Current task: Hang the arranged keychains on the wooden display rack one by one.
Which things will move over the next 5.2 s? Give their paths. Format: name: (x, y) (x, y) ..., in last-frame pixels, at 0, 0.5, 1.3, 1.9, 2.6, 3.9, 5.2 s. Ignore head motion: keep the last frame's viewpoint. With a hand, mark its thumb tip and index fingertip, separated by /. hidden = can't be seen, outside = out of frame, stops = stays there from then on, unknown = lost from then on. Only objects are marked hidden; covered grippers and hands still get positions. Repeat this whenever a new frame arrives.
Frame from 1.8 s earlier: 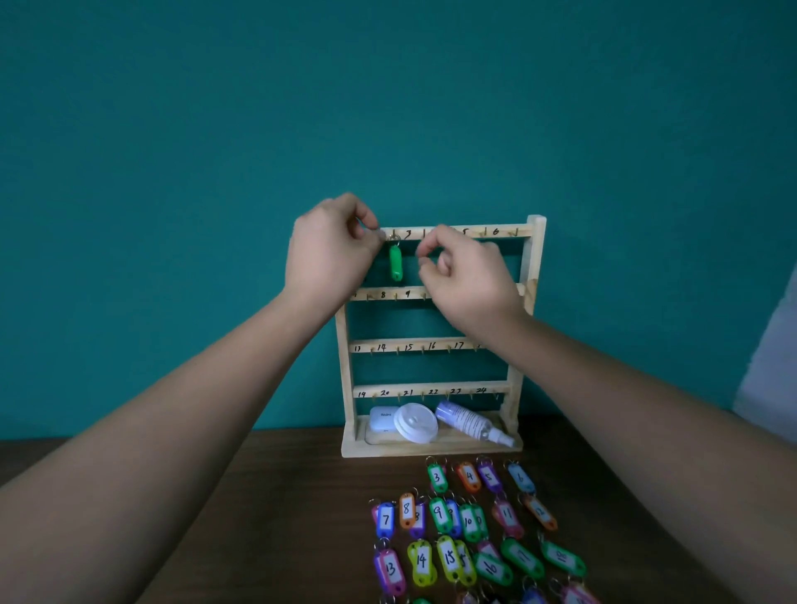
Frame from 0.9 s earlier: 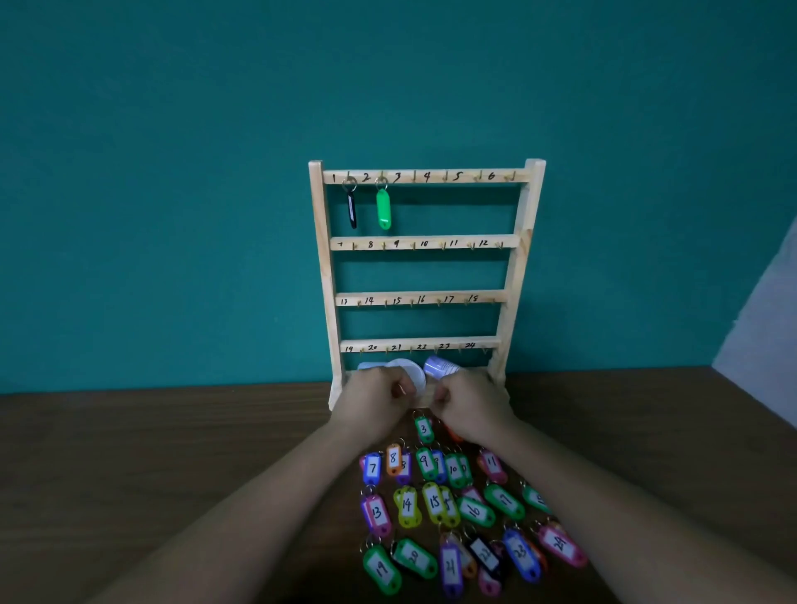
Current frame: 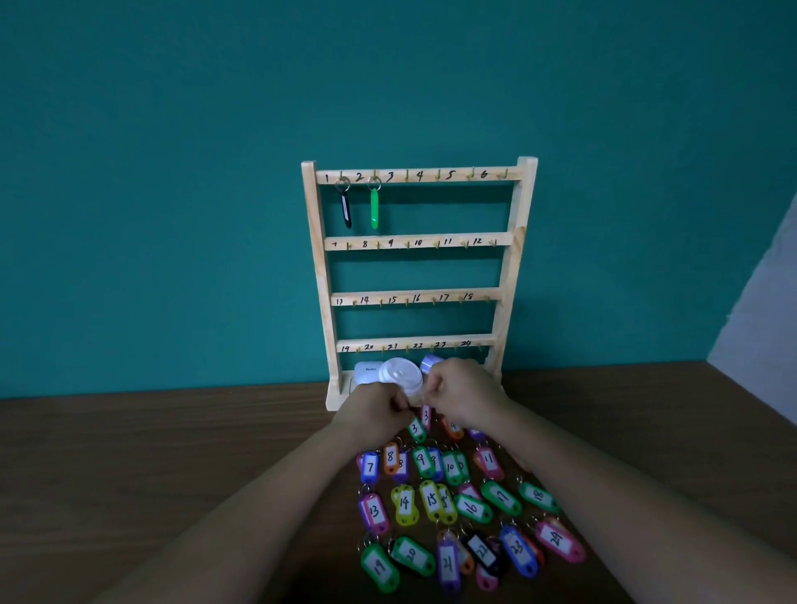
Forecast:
green key tag number 3: (416, 430) (416, 426) (392, 253) (402, 198) (396, 199) (408, 209) (408, 209)
pink key tag number 3: (426, 417) (428, 371) (414, 223) (412, 199) (407, 196) hidden hidden
left hand: (409, 411)/(400, 418) (405, 405)/(398, 409) (376, 222)/(383, 219) (390, 164)/(392, 158) (381, 164)/(384, 159) (412, 304)/(411, 295) (428, 412)/(432, 415)
right hand: (426, 394)/(429, 401) (442, 353)/(439, 364) (419, 191)/(422, 200) (420, 168)/(420, 181) (412, 165)/(414, 173) (437, 321)/(438, 326) (451, 407)/(451, 412)

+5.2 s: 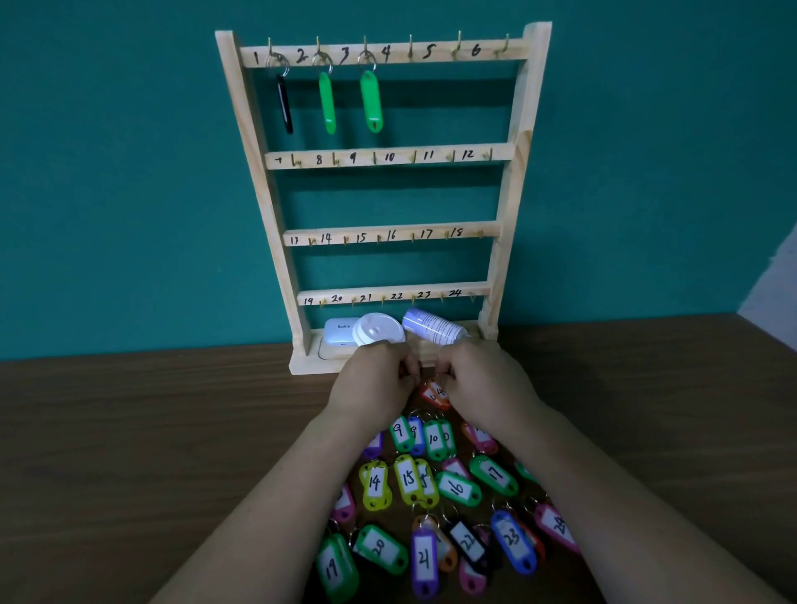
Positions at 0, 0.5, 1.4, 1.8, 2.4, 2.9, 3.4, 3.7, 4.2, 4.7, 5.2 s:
orange key tag number 4: (436, 395) (441, 393) (437, 387) (444, 366) (430, 105) (428, 80) (426, 57) hidden hidden hidden hidden
red key tag number 4: hidden (430, 401) (425, 391) (422, 386) (392, 205) (413, 72) (408, 87) (414, 97) stops
left hand: (410, 375)/(414, 378) (412, 394)/(424, 388) (423, 402)/(422, 391) (411, 377)/(411, 366) (400, 166)/(373, 150) (404, 12)/outside (398, 33)/(375, 9) (391, 40)/(382, 10) (423, 333)/(420, 333) (437, 361)/(449, 351) (441, 377)/(456, 367)
right hand: (437, 369)/(437, 374) (436, 366)/(441, 369) (439, 359)/(444, 364) (444, 340)/(445, 349) (437, 82)/(442, 106) (430, 29)/(426, 53) (428, 40)/(429, 50) (459, 97)/(463, 94) (465, 327)/(466, 334) (462, 364)/(461, 356) (468, 366)/(459, 358)

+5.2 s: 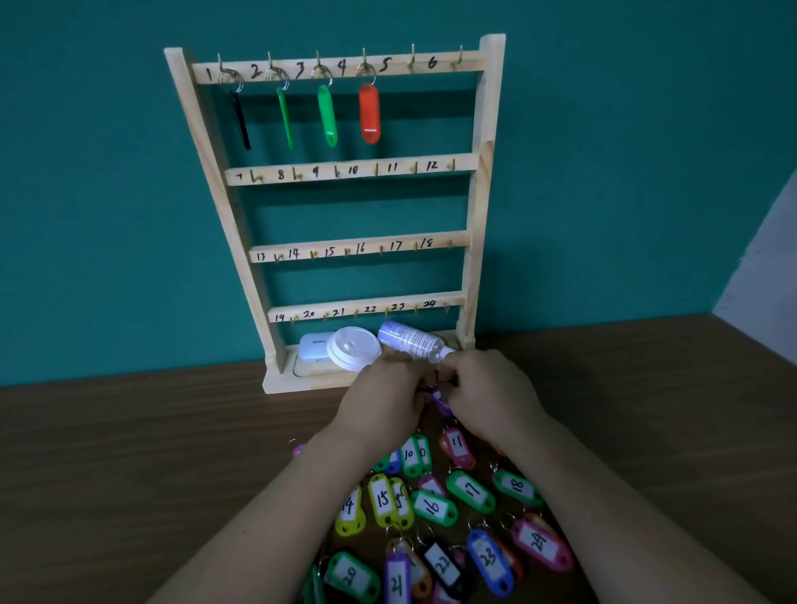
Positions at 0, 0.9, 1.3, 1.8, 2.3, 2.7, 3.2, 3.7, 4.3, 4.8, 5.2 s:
purple key tag number 5: (442, 402) (436, 343) (412, 144) (417, 82) hidden hidden hidden hidden hidden hidden hidden
pink key tag number 5: hidden (400, 347) (401, 200) (406, 74) (411, 102) (413, 110) stops
left hand: (418, 391)/(433, 380) (379, 324)/(387, 326) (376, 161)/(382, 169) (387, 7)/(391, 28) (395, 46)/(394, 66) (404, 62)/(398, 46) (436, 314)/(440, 312) (442, 385)/(444, 387) (446, 377)/(449, 390) (454, 378)/(451, 390) (429, 355)/(426, 366)
right hand: (445, 378)/(437, 370) (441, 314)/(436, 324) (428, 106)/(426, 126) (432, 43)/(420, 60) (436, 64)/(430, 89) (462, 131)/(456, 119) (483, 356)/(482, 356) (463, 386)/(475, 382) (470, 387)/(469, 387) (471, 388)/(472, 389) (495, 364)/(489, 369)

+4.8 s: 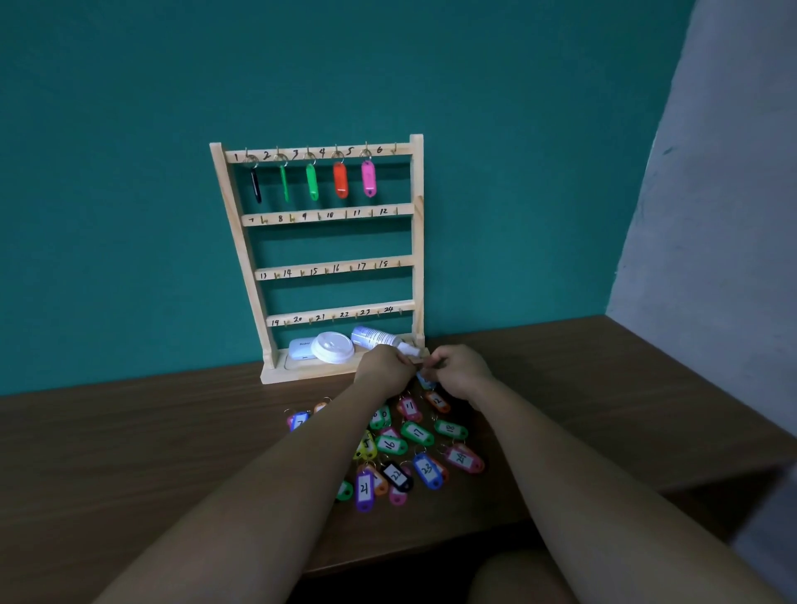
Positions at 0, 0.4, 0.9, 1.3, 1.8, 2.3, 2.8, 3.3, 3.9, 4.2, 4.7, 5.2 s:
light blue key tag number 6: (425, 380) (427, 370) (411, 243) (401, 165) (402, 180) (395, 180) stops
yellow key tag number 6: hidden (398, 361) (382, 284) (383, 229) (397, 177) (390, 168) (391, 175) stops
left hand: (408, 364)/(407, 375) (387, 344)/(386, 352) (368, 264)/(375, 269) (361, 202)/(371, 207) (371, 150)/(381, 158) (367, 133)/(378, 149) (375, 141)/(378, 139) (315, 295)/(312, 298) (284, 411)/(281, 414) (278, 414)/(284, 417) (273, 415)/(280, 415) (268, 412)/(277, 413)
right hand: (421, 371)/(422, 370) (435, 349)/(432, 353) (411, 232)/(414, 232) (404, 144)/(404, 147) (405, 160)/(403, 164) (419, 184)/(417, 192) (404, 217)/(403, 225) (355, 332)/(353, 341) (306, 401)/(310, 398) (303, 408)/(306, 405) (300, 405)/(290, 405) (304, 386)/(298, 399)

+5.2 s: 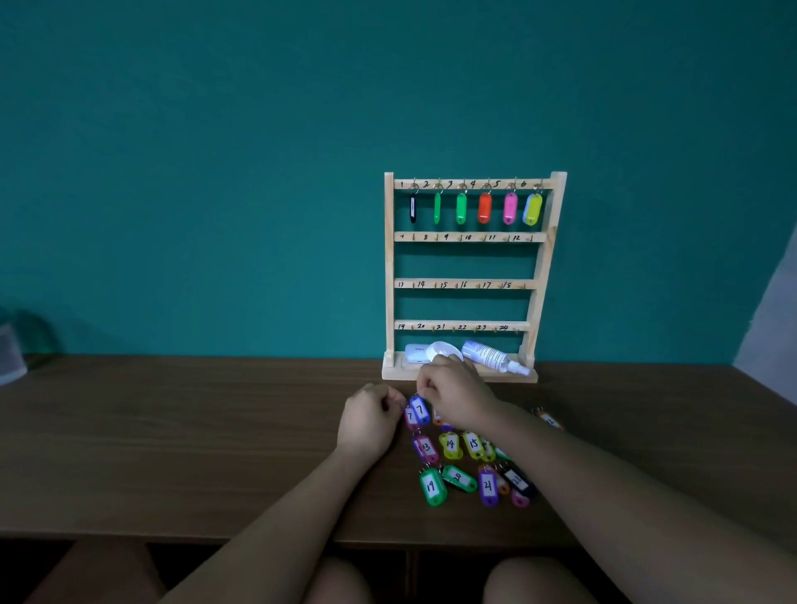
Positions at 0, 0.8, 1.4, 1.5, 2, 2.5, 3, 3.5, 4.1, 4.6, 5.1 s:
blue key tag number 7: (420, 410) (409, 252) (421, 256) (423, 257) (422, 258) hidden hidden hidden hidden hidden hidden
pink key tag number 7: (411, 417) (402, 278) (406, 253) (409, 253) (412, 256) stops
orange key tag number 8: (438, 414) (438, 414) (438, 414) (438, 414) (438, 414) (438, 414) (438, 414) (441, 419) (441, 392) (429, 326) (433, 258)
purple key tag number 8: (448, 421) (448, 421) (448, 421) (448, 421) (448, 421) (448, 421) (448, 421) (452, 421) (448, 388) (440, 273) (441, 248)
left hand: (395, 403)/(403, 406) (391, 259)/(396, 267) (398, 228)/(402, 237) (400, 228)/(405, 237) (399, 233)/(406, 242) (414, 282)/(414, 283) (431, 389)/(433, 394) (431, 405)/(440, 408) (427, 382)/(431, 386) (419, 310)/(424, 314) (420, 235)/(427, 240)
right hand: (429, 386)/(423, 396) (421, 231)/(420, 238) (429, 234)/(422, 242) (431, 234)/(424, 240) (426, 308)/(420, 311) (449, 378)/(442, 381) (452, 407)/(449, 404) (458, 405)/(451, 407) (453, 371)/(451, 374) (446, 259)/(442, 260) (454, 228)/(444, 235)

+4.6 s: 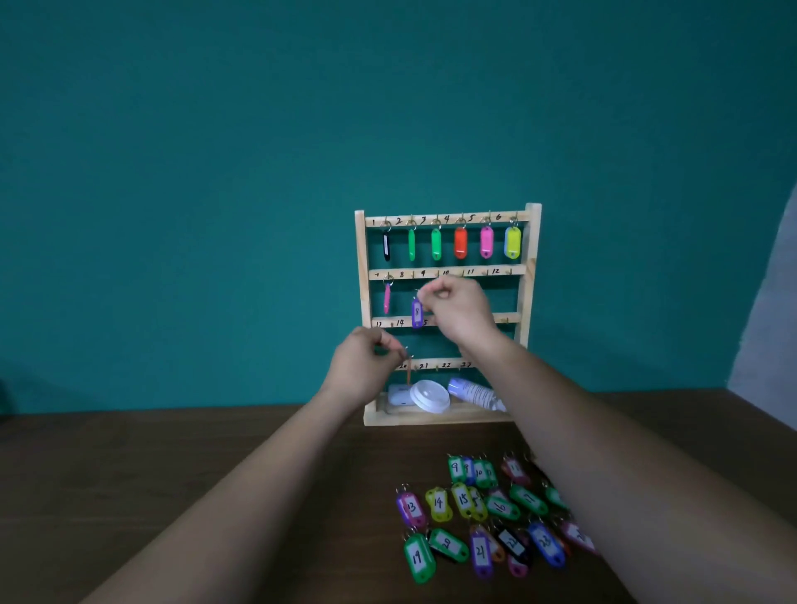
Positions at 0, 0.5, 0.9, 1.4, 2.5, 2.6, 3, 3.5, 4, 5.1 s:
orange key tag number 8: (408, 370) (409, 297) stops
purple key tag number 8: (417, 313) (417, 286) hidden hidden (416, 299) (416, 299) hidden hidden hidden hidden
green key tag number 9: (456, 469) (456, 469) (456, 469) (456, 469) (456, 469) (456, 469) (460, 467) (455, 470) (460, 460) (430, 355)
blue key tag number 9: (468, 471) (468, 471) (468, 471) (468, 471) (468, 471) (468, 471) (467, 470) (466, 468) (467, 472) (442, 322)
left hand: (397, 353)/(402, 358) (394, 275)/(401, 279) (400, 272)/(403, 279) (408, 292)/(407, 285) (455, 450)/(446, 461) (455, 452)/(447, 462) (446, 447)/(444, 461) (436, 455)/(432, 463) (449, 466)/(439, 468) (409, 337)/(418, 344)
right hand: (423, 297)/(419, 299) (430, 265)/(420, 272) (431, 273)/(423, 281) (427, 325)/(424, 329) (465, 458)/(468, 457) (467, 457)/(465, 457) (478, 450)/(462, 455) (460, 453)/(459, 452) (474, 446)/(459, 455) (451, 305)/(454, 298)

